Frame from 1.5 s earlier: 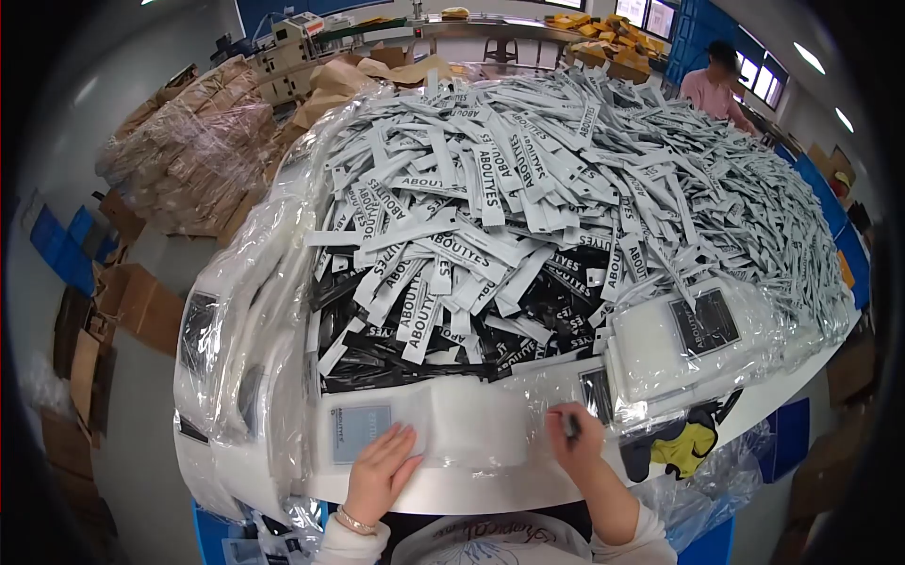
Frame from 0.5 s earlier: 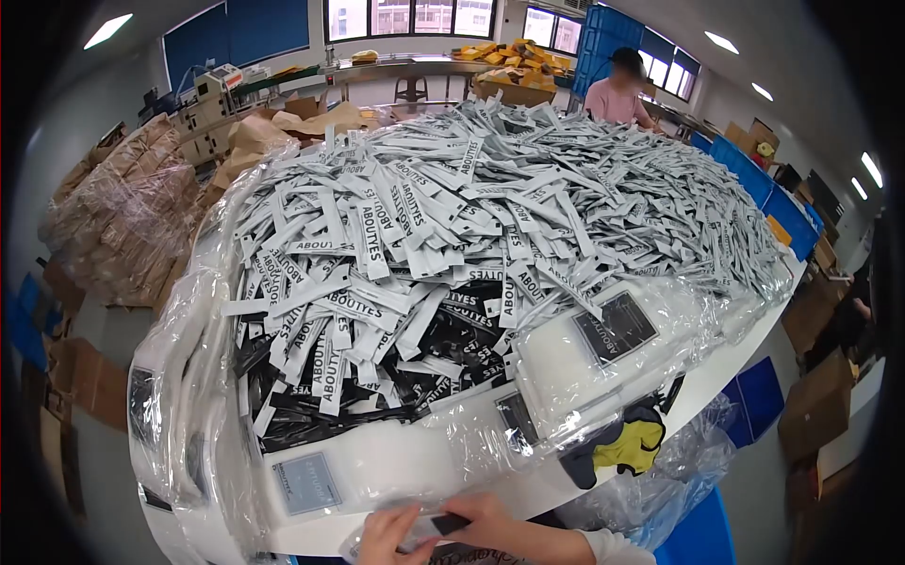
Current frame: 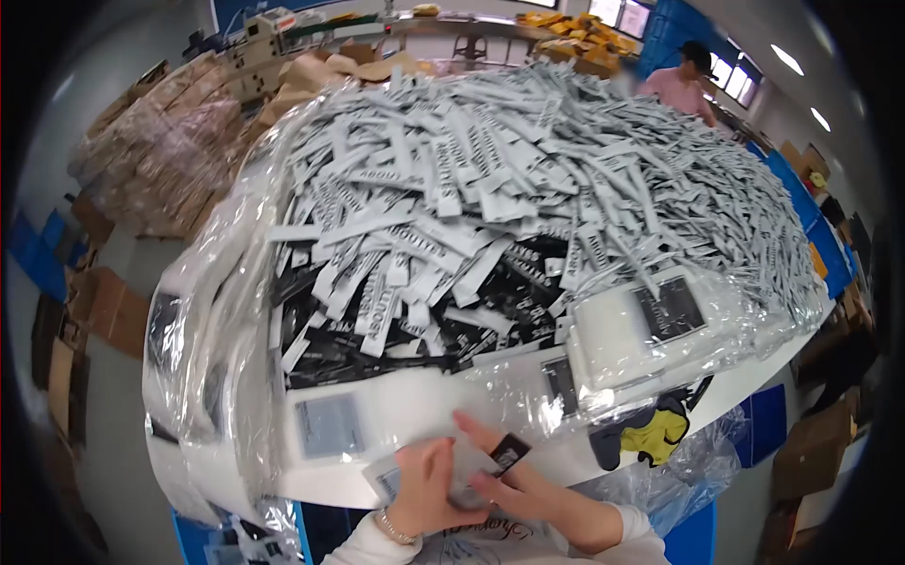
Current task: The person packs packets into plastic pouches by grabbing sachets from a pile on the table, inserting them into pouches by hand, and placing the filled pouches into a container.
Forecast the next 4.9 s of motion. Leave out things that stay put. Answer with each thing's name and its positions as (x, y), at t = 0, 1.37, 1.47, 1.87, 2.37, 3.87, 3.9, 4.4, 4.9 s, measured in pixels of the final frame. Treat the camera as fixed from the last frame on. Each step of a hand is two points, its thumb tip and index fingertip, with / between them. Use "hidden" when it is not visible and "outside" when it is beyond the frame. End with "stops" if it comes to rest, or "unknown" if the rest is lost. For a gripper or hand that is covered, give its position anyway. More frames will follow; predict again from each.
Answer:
frosted pouch with blue label: (431, 477) (343, 547) (296, 558) hidden hidden hidden hidden hidden hidden
bunch of black and white sachets: (495, 463) (347, 539) hidden hidden hidden hidden hidden hidden hidden
frosted pouch with blue label: (379, 417) (379, 417) (379, 417) (379, 417) (379, 417) (400, 484) (411, 497) (414, 473) (420, 482)
bunch of black and white sachets: hidden hidden hidden (496, 311) (509, 296) (476, 500) (473, 504) (496, 474) hidden
left hand: (486, 508)/(443, 433) (333, 551)/(330, 536) (301, 564)/(295, 550) (361, 537)/(359, 520) (396, 466)/(386, 431) (462, 510)/(453, 460) (461, 514)/(461, 471) (484, 494)/(445, 424) (484, 510)/(460, 440)
right hand: (470, 478)/(459, 437) (444, 448)/(430, 433) (486, 377)/(484, 368) (528, 296)/(535, 303) (513, 297)/(512, 288) (459, 509)/(448, 484) (459, 513)/(448, 489) (479, 476)/(454, 451) (464, 505)/(469, 490)

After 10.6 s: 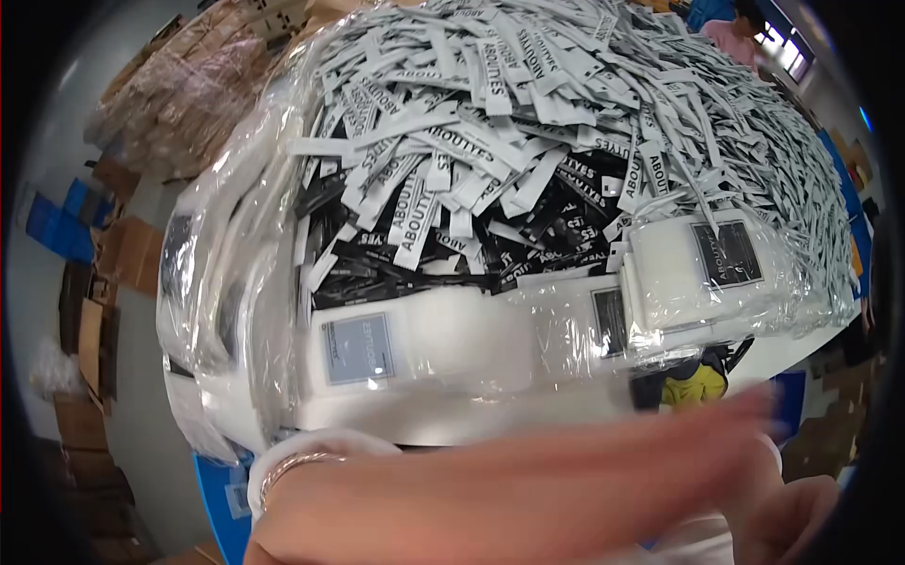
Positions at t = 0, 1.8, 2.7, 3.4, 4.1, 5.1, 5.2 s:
frosted pouch with blue label: (407, 340) (407, 340) (407, 340) (413, 346) (451, 424) (440, 415) (432, 413)
bunch of black and white sachets: hidden (539, 221) (513, 450) (587, 364) (513, 437) (530, 461) (564, 444)
left hand: outside/(497, 450) outside (514, 480)/(531, 446) (428, 400)/(425, 385) (491, 462)/(500, 411) (500, 436)/(463, 351) (502, 442)/(486, 361)

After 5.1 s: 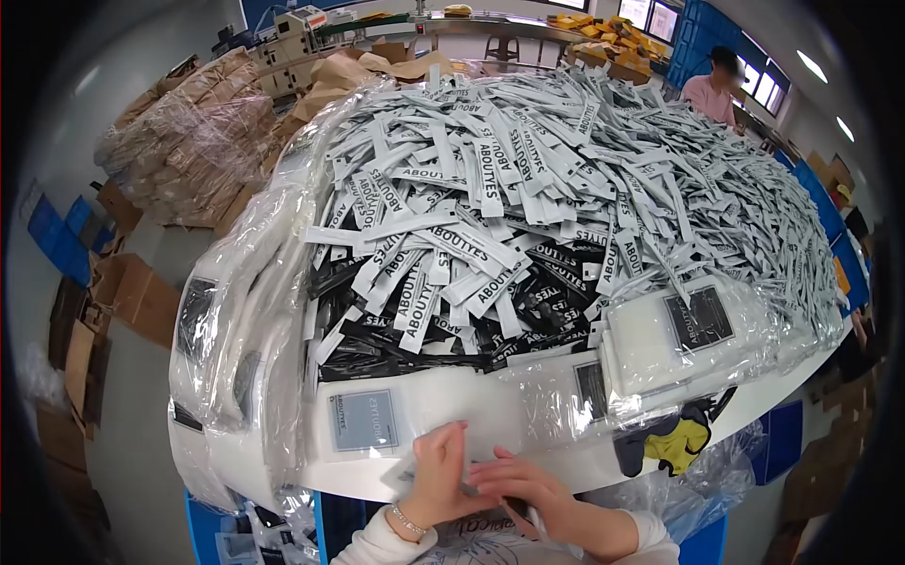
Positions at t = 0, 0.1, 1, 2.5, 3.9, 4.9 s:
frosted pouch with blue label: (438, 477) (431, 476) (467, 484) (413, 542) hidden hidden
bunch of black and white sachets: (520, 508) (548, 492) (473, 497) hidden hidden hidden
bunch of black and white sachets: hidden hidden hidden (538, 308) (505, 466) (576, 395)
left hand: (494, 493)/(461, 422) (496, 499)/(481, 430) (479, 486)/(477, 460) (419, 556)/(429, 534) (511, 495)/(515, 475) (424, 457)/(421, 447)
right hand: (515, 477)/(489, 479) (520, 475)/(499, 473) (495, 472)/(494, 453) (547, 330)/(544, 317) (530, 463)/(531, 435) (568, 394)/(572, 396)

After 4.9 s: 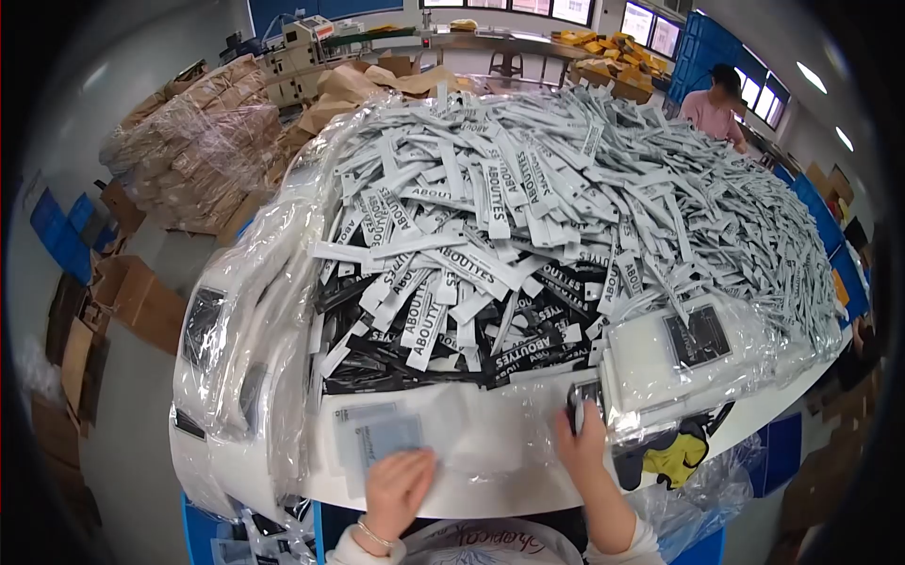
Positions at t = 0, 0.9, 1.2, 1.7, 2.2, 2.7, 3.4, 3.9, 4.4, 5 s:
frosted pouch with blue label: (417, 432) (399, 462) (437, 462) (456, 484) (477, 493) (466, 488) (454, 489) (473, 489) (488, 499) (272, 545)
bunch of black and white sachets: (577, 411) (557, 466) (475, 477) (479, 507) (554, 460) (516, 465) (484, 486) (490, 501) (496, 516) hidden
left hand: (428, 470)/(426, 460) (409, 493)/(400, 456) (459, 514)/(449, 464) (484, 513)/(472, 459) (494, 515)/(469, 448) (518, 520)/(496, 453) (498, 522)/(473, 446) (484, 510)/(467, 438) (479, 499)/(481, 485) (255, 554)/(253, 548)
right hand: (570, 410)/(573, 412) (525, 469)/(525, 478) (469, 490)/(476, 473) (476, 521)/(467, 490) (554, 459)/(512, 460) (505, 472)/(481, 442) (494, 510)/(503, 473) (494, 506)/(495, 493) (504, 497)/(502, 487) (566, 348)/(551, 334)

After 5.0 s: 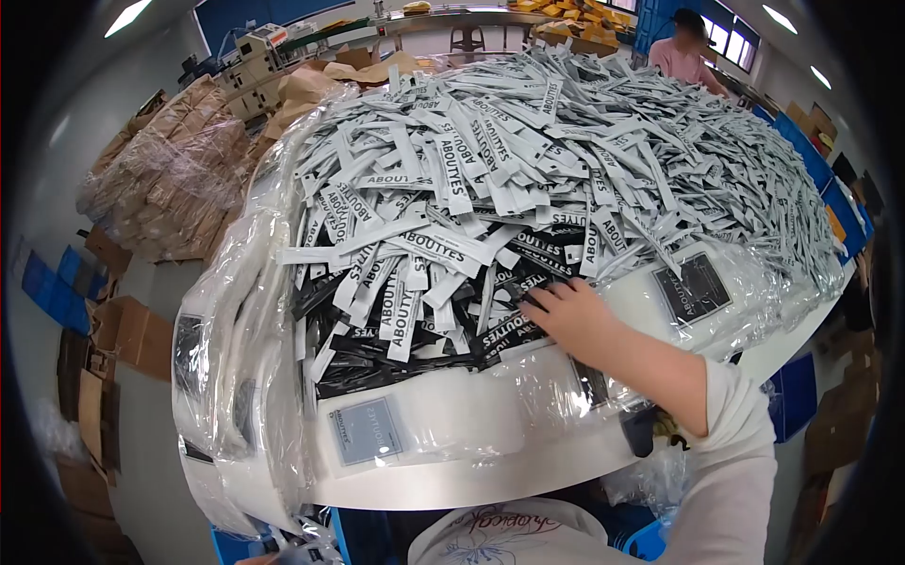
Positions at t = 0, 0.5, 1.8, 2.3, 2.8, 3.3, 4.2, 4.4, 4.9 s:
frosted pouch with blue label: (413, 422) (413, 422) (430, 427) (452, 468) (461, 467) (466, 473) (486, 481) (480, 483) hidden
bunch of black and white sachets: (529, 301) (491, 402) (563, 419) (508, 478) (573, 434) (510, 473) (495, 498) (490, 499) hidden
left hand: outside/(277, 562) (385, 528)/(386, 521) (465, 469)/(460, 460) (514, 498)/(481, 432) (502, 498)/(469, 445) (513, 485)/(472, 433) (482, 480)/(479, 464) (470, 479)/(471, 468) outside/(320, 550)
right hand: (551, 318)/(533, 305) (546, 395)/(537, 390) (525, 418)/(532, 422) (485, 493)/(493, 476) (536, 459)/(529, 447) (514, 489)/(526, 440) (504, 482)/(503, 463) (497, 485)/(494, 469) (509, 373)/(505, 361)

